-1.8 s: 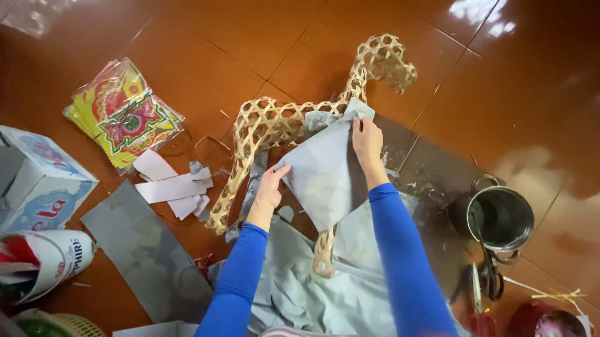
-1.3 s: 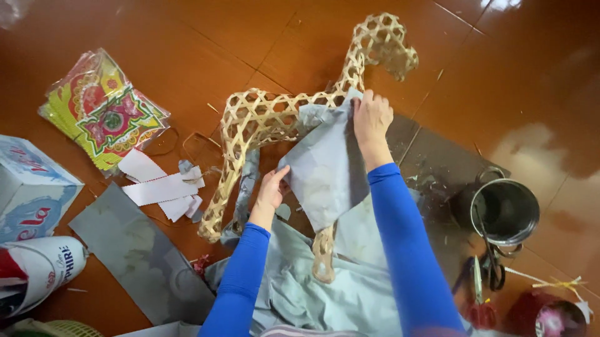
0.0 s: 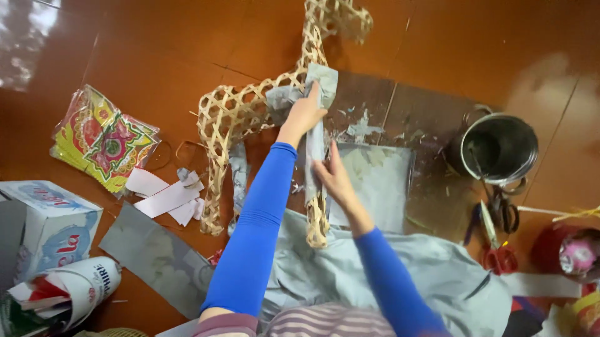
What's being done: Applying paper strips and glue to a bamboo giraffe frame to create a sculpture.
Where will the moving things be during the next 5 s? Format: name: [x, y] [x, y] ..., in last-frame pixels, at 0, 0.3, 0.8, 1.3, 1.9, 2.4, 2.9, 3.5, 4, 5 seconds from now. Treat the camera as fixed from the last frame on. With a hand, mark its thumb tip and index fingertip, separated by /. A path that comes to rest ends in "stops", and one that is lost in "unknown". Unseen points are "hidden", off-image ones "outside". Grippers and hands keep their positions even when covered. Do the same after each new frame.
woven bamboo giraffe frame: [270, 101] [279, 93] [271, 98] [269, 92] [259, 90] [248, 77] [298, 54] [323, 49] stops
small grey paper sheet: [316, 150] [331, 146] [320, 136] [312, 125] [306, 118] [417, 78] stops
small grey paper sheet: [373, 185] [373, 185] [373, 185] [373, 185] [373, 185] [373, 185] [373, 185] [373, 185] [373, 185] [362, 167]
thin dark glue brush: [481, 176] [481, 176] [481, 176] [481, 176] [481, 176] [481, 176] [481, 176] [481, 176] [503, 132] [367, 208]
left hand: [325, 112]/[314, 80] [325, 103]/[317, 74] [315, 99]/[300, 83] [304, 162]/[323, 160] [312, 114]/[313, 112] [188, 179]/[183, 175] [260, 136]/[266, 131] [338, 186]/[329, 180] [339, 189]/[331, 188] [336, 191]/[340, 184]
right hand: [315, 163]/[333, 143] [337, 173]/[309, 172] [305, 148]/[317, 122] [291, 151]/[299, 134] [311, 165]/[300, 169] [318, 184]/[309, 171] [397, 157]/[411, 132] [382, 205]/[377, 217] [490, 145]/[489, 136] [402, 187]/[399, 175]

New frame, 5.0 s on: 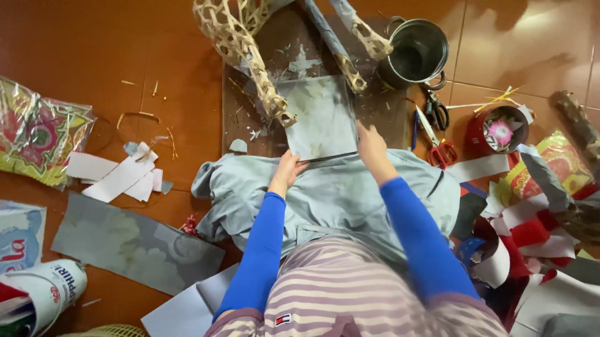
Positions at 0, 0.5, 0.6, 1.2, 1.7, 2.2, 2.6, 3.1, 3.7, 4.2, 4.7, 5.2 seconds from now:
woven bamboo giraffe frame: [246, 14] [246, 14] [246, 14] [246, 14] [246, 14] [246, 14] [246, 14] [246, 14] [246, 14] [246, 14] outside [270, 28]
small grey paper sheet: [317, 117] [319, 119] [321, 120] [322, 121] [319, 116] [318, 124] [316, 124] [314, 125] [313, 118] [337, 108] [342, 131] [331, 152]
thin dark glue brush: [330, 156] [310, 160] [312, 169] [348, 176] [297, 106] [322, 162] [346, 135] [326, 133] [382, 58] [420, 63] stops
left hand: [300, 155]/[302, 147] [301, 153]/[305, 147] [300, 148]/[305, 148] [296, 150]/[301, 146] [292, 152]/[296, 148] [291, 152]/[296, 150] [290, 152]/[296, 151] [293, 153]/[300, 151] [306, 140]/[315, 145] [252, 82]/[266, 89] [274, 46]/[278, 45] [278, 139]/[284, 128]
right hand: [361, 134]/[356, 124] [331, 186]/[323, 169] [332, 192]/[325, 180] [373, 189]/[365, 178] [313, 129]/[311, 122] [341, 183]/[333, 169] [359, 162]/[353, 144] [333, 158]/[325, 138] [378, 86]/[380, 77] [360, 109]/[357, 102] [368, 151]/[355, 150] [316, 119]/[308, 120]

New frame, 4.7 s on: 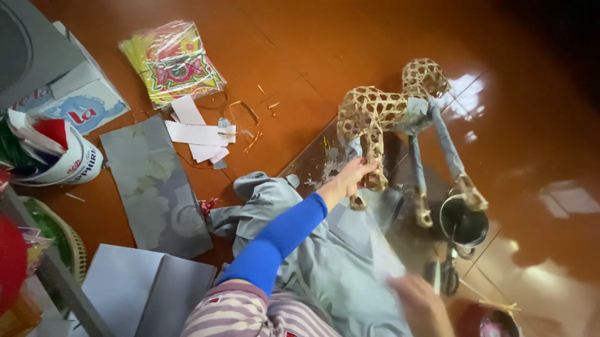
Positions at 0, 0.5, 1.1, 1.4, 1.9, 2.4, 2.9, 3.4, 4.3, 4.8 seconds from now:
woven bamboo giraffe frame: [396, 110] [398, 160] [407, 171] [404, 170] [393, 174] [386, 175] [404, 174] [397, 174] [404, 175] [408, 176]
small grey paper sheet: [386, 257] [382, 264] [351, 240] [353, 241] [337, 241] [334, 227] [355, 221] [350, 224] [362, 213] [361, 226]
left hand: [376, 164]/[378, 164] [330, 221]/[337, 217] [348, 203]/[352, 184] [350, 200]/[356, 183] [349, 194]/[351, 177] [351, 214]/[327, 203] [360, 218]/[338, 194] [357, 225]/[352, 212] [358, 214]/[359, 214] [351, 268]/[353, 261]
right hand: [400, 290]/[391, 281] [382, 235]/[376, 231] [358, 189]/[362, 171] [363, 195]/[368, 179] [345, 210]/[351, 201] [341, 223]/[350, 211] [337, 268]/[368, 247] [357, 227]/[360, 224] [351, 253]/[354, 234] [463, 292]/[471, 297]

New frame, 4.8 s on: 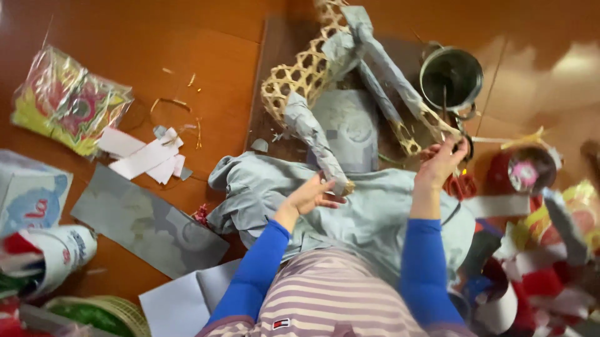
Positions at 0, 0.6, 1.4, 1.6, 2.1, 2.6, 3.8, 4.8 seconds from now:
woven bamboo giraffe frame: [321, 61] outside stops
small grey paper sheet: [314, 140] outside stops
long grey floral paper sheet: [148, 225] [148, 225] [153, 237] [154, 238] [169, 217] [231, 181] [341, 134] [334, 126]
thin dark glue brush: [444, 103] [444, 103] [444, 103] [444, 103] [444, 103] [444, 103] [434, 113] [436, 106]
left hand: [332, 181]/[336, 172] [256, 129]/[250, 121] [216, 242]/[211, 247] [204, 246]/[200, 251] [182, 208]/[184, 209] [261, 170]/[263, 168] [267, 148]/[261, 146] [252, 156]/[249, 157]
right hand: [449, 137]/[462, 136] [386, 153]/[395, 133] [359, 165]/[356, 159] [373, 167]/[369, 161] [316, 198]/[314, 202] [297, 177]/[300, 171] [414, 122]/[423, 114] [456, 96]/[447, 94]

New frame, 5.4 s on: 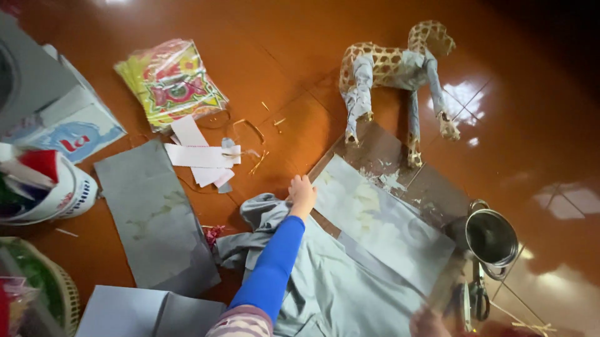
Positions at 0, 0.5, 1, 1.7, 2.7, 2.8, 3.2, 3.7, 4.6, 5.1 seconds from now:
long grey floral paper sheet: [380, 225] [382, 227] [383, 230] [386, 227] [379, 218] [378, 216] [379, 209] stops
thin dark glue brush: [417, 249] [383, 250] [337, 220] [341, 236] [433, 238] [450, 252] [498, 237] [483, 241] [448, 240] [431, 276]
left hand: [316, 187]/[308, 179] [321, 189]/[319, 189] [318, 201]/[320, 197] [323, 201]/[323, 204] [321, 193]/[323, 193] [320, 193]/[322, 193] [321, 191]/[321, 191] [316, 187]/[311, 187] [316, 188]/[314, 186] [318, 187]/[318, 183]
right hand: [440, 300]/[425, 299] [384, 293]/[377, 287] [352, 254]/[348, 241] [348, 271]/[347, 253] [416, 267]/[428, 252] [428, 279]/[437, 262] [475, 252]/[479, 249] [481, 266]/[480, 258] [436, 265]/[439, 253] [424, 313]/[428, 299]

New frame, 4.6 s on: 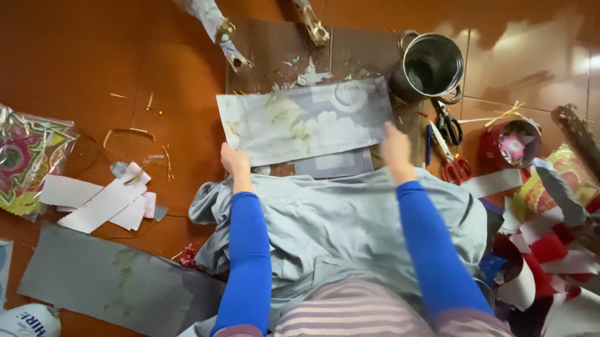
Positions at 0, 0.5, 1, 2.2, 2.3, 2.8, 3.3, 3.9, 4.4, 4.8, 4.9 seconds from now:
woven bamboo giraffe frame: [216, 17] [216, 17] [216, 17] [216, 17] [216, 17] [216, 17] [58, 15] [91, 236] [339, 99] [329, 120] [332, 128]
small grey paper sheet: [208, 13] [208, 13] [208, 13] [208, 13] [208, 13] [208, 13] [197, 21] [298, 133] hidden hidden hidden
long grey floral paper sheet: [305, 122] [308, 121] [306, 122] [296, 132] stops
thin dark glue brush: [384, 108] [389, 150] [264, 142] [425, 83] [441, 78] [423, 114] stops
left hand: [237, 148]/[233, 147] [236, 147]/[233, 142] [234, 147]/[225, 140] [235, 148]/[221, 138] [236, 147]/[222, 135] [241, 135]/[241, 133] [249, 123]/[251, 120] [269, 144]/[258, 131] [283, 167]/[277, 155] stops
right hand: [388, 134]/[385, 121] [401, 183]/[399, 167] [291, 164]/[287, 150] [427, 105]/[425, 92] [443, 108]/[451, 100] [201, 14]/[220, 14] [230, 48]/[223, 11] [325, 174]/[320, 133] [323, 174]/[321, 157] [321, 173]/[319, 162] [325, 174]/[322, 163]

